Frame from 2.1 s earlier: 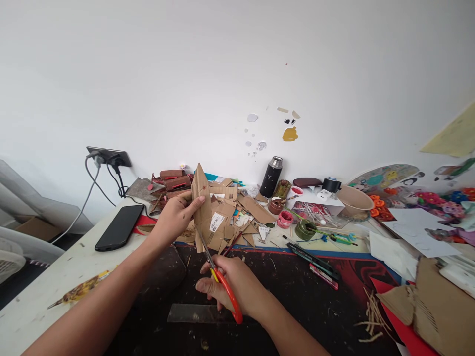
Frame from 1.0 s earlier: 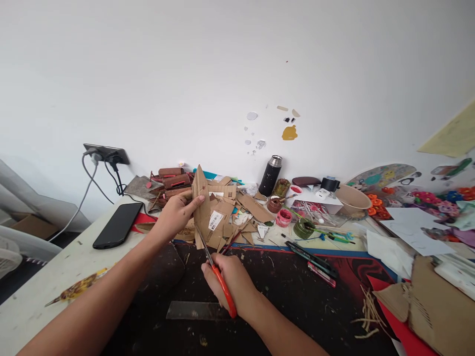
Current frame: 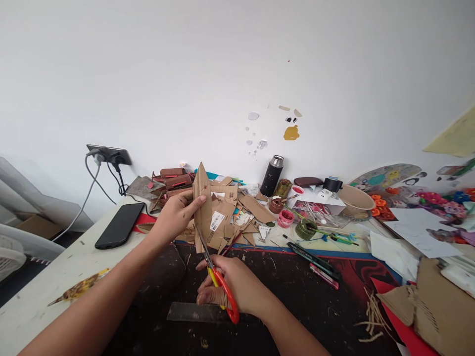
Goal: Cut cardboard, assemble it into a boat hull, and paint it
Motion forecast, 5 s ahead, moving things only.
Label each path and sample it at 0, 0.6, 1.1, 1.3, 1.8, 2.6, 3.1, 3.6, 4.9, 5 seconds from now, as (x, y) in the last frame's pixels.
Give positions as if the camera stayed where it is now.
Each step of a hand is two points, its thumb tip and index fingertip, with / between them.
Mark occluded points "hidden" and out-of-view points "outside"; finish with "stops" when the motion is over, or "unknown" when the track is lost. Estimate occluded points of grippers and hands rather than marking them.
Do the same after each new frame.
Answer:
left hand: (214, 198)/(212, 197) (215, 200)/(213, 199) (207, 193)/(203, 204) (210, 196)/(206, 203) (209, 195)/(207, 202) (210, 198)/(205, 207) (212, 199)/(207, 206) (211, 200)/(201, 210) stops
right hand: (189, 306)/(196, 271) (192, 277)/(204, 279) (205, 267)/(210, 275) (207, 267)/(210, 277) (197, 275)/(205, 278) (187, 304)/(199, 273) (189, 284)/(203, 281) (200, 268)/(210, 281) (195, 275)/(204, 282) (192, 279)/(203, 281)

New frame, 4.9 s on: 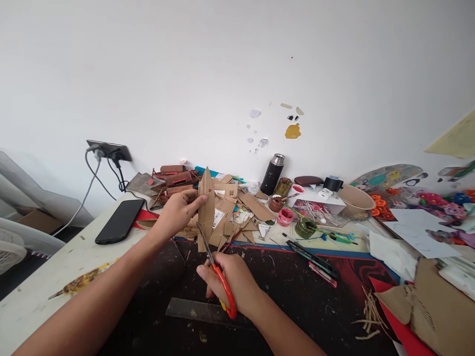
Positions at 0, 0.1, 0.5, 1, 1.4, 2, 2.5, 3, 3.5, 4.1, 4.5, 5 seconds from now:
scissors with red and yellow handles: (217, 271) (216, 271) (216, 269) (218, 268) (216, 267) (216, 269) (227, 256) (236, 237) (242, 236) (248, 233) (249, 234) (255, 230)
leaf-shaped cardboard piece: (206, 206) (207, 205) (208, 205) (210, 207) (210, 208) (208, 206) (194, 192) (212, 208) (213, 202) (215, 202) (220, 208) (216, 199)
left hand: (210, 197)/(204, 206) (210, 197)/(204, 206) (211, 197)/(203, 208) (213, 200)/(204, 210) (212, 200)/(202, 211) (211, 196)/(204, 206) (194, 182)/(193, 189) (217, 201)/(208, 204) (214, 198)/(209, 198) (201, 189)/(196, 195) (198, 206)/(213, 187) (215, 212)/(211, 215)
right hand: (194, 272)/(203, 278) (191, 276)/(202, 278) (190, 275)/(203, 274) (197, 265)/(206, 273) (201, 264)/(208, 276) (201, 267)/(210, 277) (212, 242)/(216, 253) (229, 217)/(227, 230) (232, 220)/(233, 229) (238, 219)/(239, 227) (239, 219)/(240, 227) (253, 210)/(244, 224)

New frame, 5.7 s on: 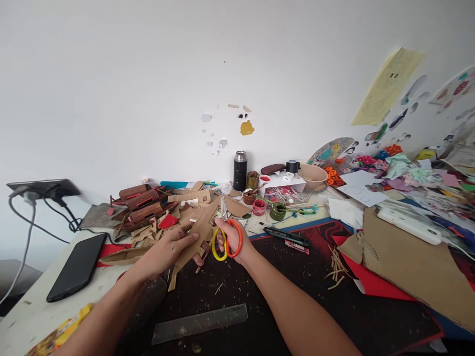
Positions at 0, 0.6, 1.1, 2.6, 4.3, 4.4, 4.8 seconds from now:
leaf-shaped cardboard piece: (197, 233) (198, 236) (197, 236) (198, 234) (199, 239) (200, 237) (204, 216)
left hand: (203, 234)/(195, 251) (206, 235)/(202, 259) (207, 234)/(203, 258) (207, 235)/(203, 255) (206, 241)/(205, 246) (204, 242)/(204, 241) (190, 224)/(199, 215)
right hand: (214, 217)/(218, 228) (209, 223)/(216, 232) (208, 225)/(215, 230) (207, 226)/(214, 233) (212, 220)/(219, 231) (213, 218)/(220, 232) (218, 214)/(219, 230)

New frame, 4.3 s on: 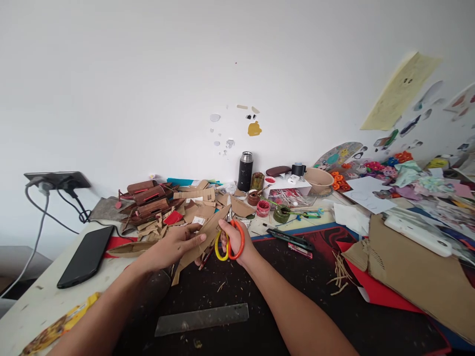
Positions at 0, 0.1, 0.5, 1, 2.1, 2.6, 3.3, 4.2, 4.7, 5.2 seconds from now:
scissors with red and yellow handles: (229, 232) (231, 232) (231, 232) (232, 232) (234, 230) (227, 235) (219, 243) (214, 245) (233, 240) (239, 236)
leaf-shaped cardboard piece: (204, 236) (205, 235) (210, 214) (208, 226) (199, 214) (196, 210) (190, 215) (143, 209) stops
left hand: (211, 238)/(209, 244) (209, 240)/(208, 239) (195, 222)/(204, 213) (194, 217)/(192, 203) (188, 215)/(182, 227) (194, 212)/(190, 217) (189, 209)/(188, 211) (152, 194)/(151, 196) (149, 192)/(151, 197) (150, 194)/(156, 196)
right hand: (217, 218)/(224, 230) (219, 217)/(225, 231) (224, 212)/(223, 229) (222, 215)/(226, 230) (227, 209)/(230, 226) (217, 218)/(217, 231) (202, 232)/(209, 239) (195, 240)/(204, 243) (218, 240)/(231, 237) (231, 242)/(237, 234)

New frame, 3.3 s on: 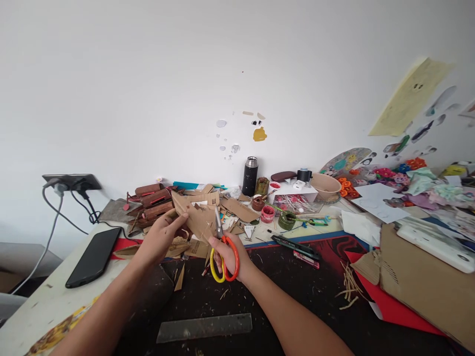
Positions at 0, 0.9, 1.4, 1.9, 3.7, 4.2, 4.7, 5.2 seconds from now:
scissors with red and yellow handles: (223, 248) (216, 251) (236, 247) (242, 243) stops
leaf-shaped cardboard piece: (194, 220) (150, 212) (150, 213) (152, 214) hidden hidden (178, 245) (181, 246)
bunch of long pointed cardboard strips: (130, 251) (130, 251) (130, 251) (130, 251) (130, 251) (130, 251) (161, 261) (170, 254)
left hand: (194, 213)/(193, 215) (160, 197)/(158, 199) (157, 196)/(158, 200) (158, 197)/(162, 200) unknown
right hand: (206, 237)/(212, 244) (199, 245)/(208, 248) (221, 246)/(235, 243) (235, 248)/(241, 239) (201, 240)/(202, 247) (201, 242)/(201, 249) stops

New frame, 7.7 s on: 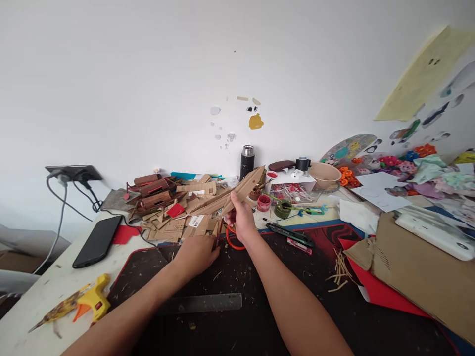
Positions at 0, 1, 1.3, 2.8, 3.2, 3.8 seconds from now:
leaf-shaped cardboard piece: (244, 190) (237, 192) (235, 192) (220, 191) (233, 195) (244, 194)
bunch of long pointed cardboard strips: (217, 202) (212, 208) (210, 211) (196, 212) (213, 212) (219, 204)
left hand: (219, 246)/(214, 248) (215, 247)/(205, 238) (217, 242)/(206, 238) unknown
right hand: (231, 190)/(229, 206) (224, 194)/(224, 209) (222, 195)/(221, 209) (206, 196)/(209, 215) (222, 200)/(223, 216) (235, 193)/(232, 210)

